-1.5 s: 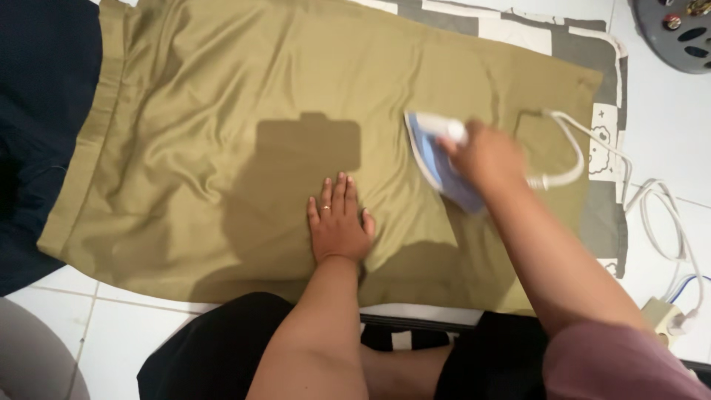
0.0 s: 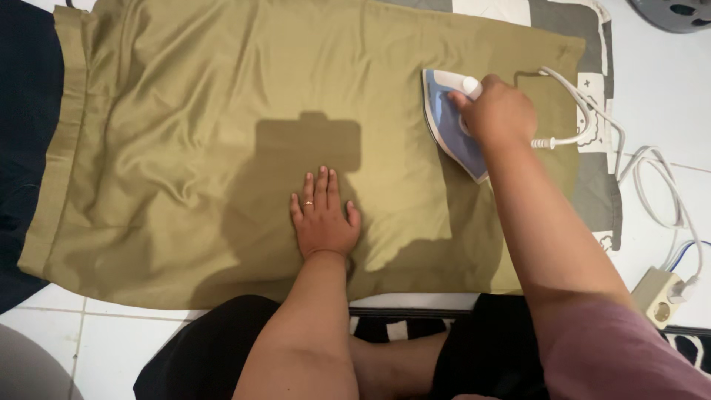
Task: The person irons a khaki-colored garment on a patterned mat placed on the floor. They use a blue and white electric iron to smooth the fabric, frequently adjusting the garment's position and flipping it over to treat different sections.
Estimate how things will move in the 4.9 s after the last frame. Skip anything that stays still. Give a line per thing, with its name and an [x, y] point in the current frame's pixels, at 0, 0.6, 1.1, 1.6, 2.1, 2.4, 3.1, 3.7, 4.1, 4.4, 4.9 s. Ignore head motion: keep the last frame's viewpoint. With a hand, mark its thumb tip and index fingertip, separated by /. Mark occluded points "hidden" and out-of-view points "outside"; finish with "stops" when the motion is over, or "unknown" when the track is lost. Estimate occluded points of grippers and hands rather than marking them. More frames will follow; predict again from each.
blue and white electric iron: [458, 120] [457, 114] [457, 106] [458, 90] [460, 75] [459, 72] [452, 65] [409, 48] [401, 38] [409, 95] [401, 48]
right hand: [451, 98]/[485, 96] [450, 91]/[485, 89] [451, 83]/[486, 80] [453, 66]/[490, 65] [456, 49]/[494, 47] [456, 45]/[494, 44] [438, 49]/[468, 26] [394, 37]/[422, 17] [386, 17]/[422, 13] [391, 82]/[417, 66] [387, 26]/[424, 16]

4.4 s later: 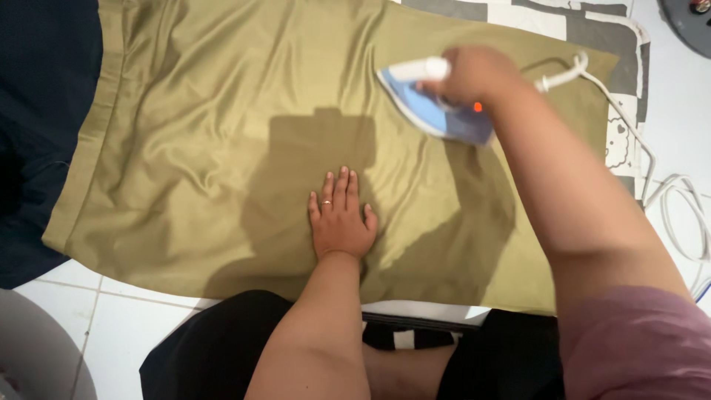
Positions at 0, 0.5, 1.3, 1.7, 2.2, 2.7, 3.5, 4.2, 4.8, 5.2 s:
blue and white electric iron: [435, 102] [431, 55] [504, 187] [503, 68] [522, 198] [548, 99] [559, 188] [597, 113] [609, 97] [608, 127]
right hand: [419, 88]/[446, 73] [419, 32]/[457, 23] [499, 170]/[535, 173] [504, 41]/[543, 44] [514, 174]/[548, 176] [550, 72]/[593, 80] [564, 168]/[600, 181] [603, 83]/[637, 105] [621, 65]/[658, 87] [619, 97]/[655, 111]

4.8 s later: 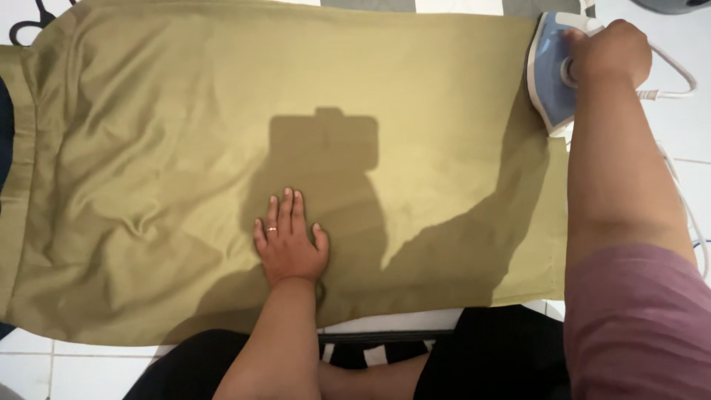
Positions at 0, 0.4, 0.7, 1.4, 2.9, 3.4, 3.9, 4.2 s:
blue and white electric iron: [558, 70] [561, 102] [564, 72] [355, 40] [293, 89] [330, 84] [369, 78] [371, 127]
right hand: [563, 35]/[606, 53] [567, 70]/[607, 78] [562, 43]/[603, 38] [335, 35]/[361, 7] [284, 85]/[300, 54] unknown

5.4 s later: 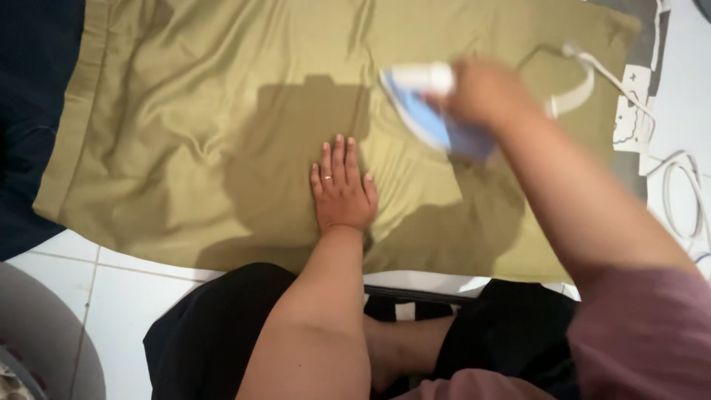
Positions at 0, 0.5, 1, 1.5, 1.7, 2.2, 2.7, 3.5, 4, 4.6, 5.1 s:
blue and white electric iron: [435, 109] [485, 135] [515, 72] [531, 162] [590, 167] [504, 121] [609, 86] [623, 88] [523, 56] [560, 49] [548, 43]
left hand: [367, 177]/[348, 139] [367, 175]/[349, 138] [366, 177]/[350, 140] [365, 175]/[347, 138] [364, 175]/[346, 138] [420, 109]/[406, 72] [422, 106]/[406, 64] stops
right hand: [423, 100]/[451, 79] [483, 128]/[520, 119] [496, 63]/[527, 54] [530, 147]/[563, 147] [594, 148]/[626, 163] [507, 106]/[539, 99] [625, 58]/[660, 63] [635, 60]/[673, 71] [524, 45]/[552, 29] [560, 32]/[601, 26] [544, 38]/[581, 23]

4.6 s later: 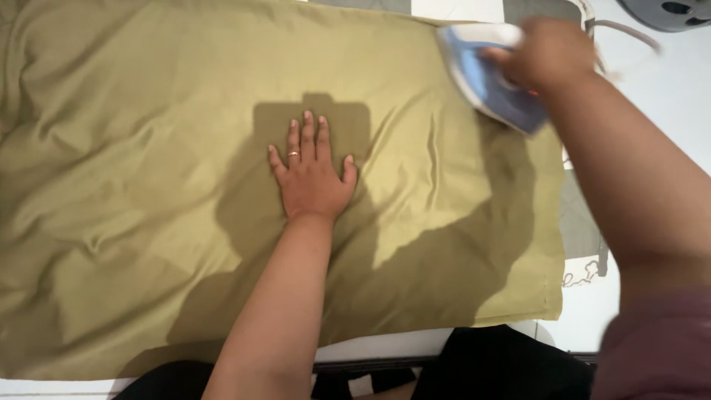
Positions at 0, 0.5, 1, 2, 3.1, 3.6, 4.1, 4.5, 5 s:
blue and white electric iron: [491, 76] [472, 74] [380, 45] [577, 90] [587, 74] [487, 76] [521, 114] [539, 206] [567, 123]
left hand: [347, 160]/[320, 119] [349, 160]/[322, 118] [351, 161]/[324, 117] [348, 156]/[322, 117] [341, 155]/[321, 116] [340, 154]/[320, 114] [338, 152]/[319, 114] [334, 150]/[314, 115] [331, 150]/[311, 113]
right hand: [486, 60]/[529, 47] [467, 71]/[504, 49] [364, 31]/[399, 14] [571, 65]/[609, 76] [602, 25]/[621, 46] [486, 54]/[529, 49] [497, 124]/[537, 110] [533, 191]/[567, 189] [576, 96]/[619, 105]

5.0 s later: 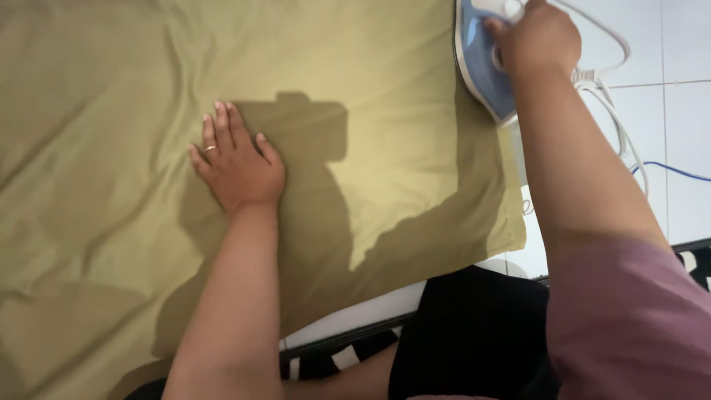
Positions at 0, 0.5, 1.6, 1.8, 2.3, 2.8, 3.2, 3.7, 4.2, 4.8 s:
blue and white electric iron: [487, 56] [482, 31] [489, 103] [506, 173] [479, 37] [456, 85] [436, 127] [491, 127] [327, 192] [424, 163]
left hand: [258, 139]/[226, 106] [259, 141]/[228, 108] [260, 139]/[229, 105] [260, 138]/[230, 105] [260, 139]/[230, 105] [261, 137]/[233, 104] [252, 136]/[231, 106] [257, 138]/[237, 107] [219, 247]/[179, 230] [227, 249]/[187, 228]
right hand: [487, 26]/[530, 25] outside/[502, 9] [483, 83]/[521, 85] [497, 152]/[533, 155] outside unknown

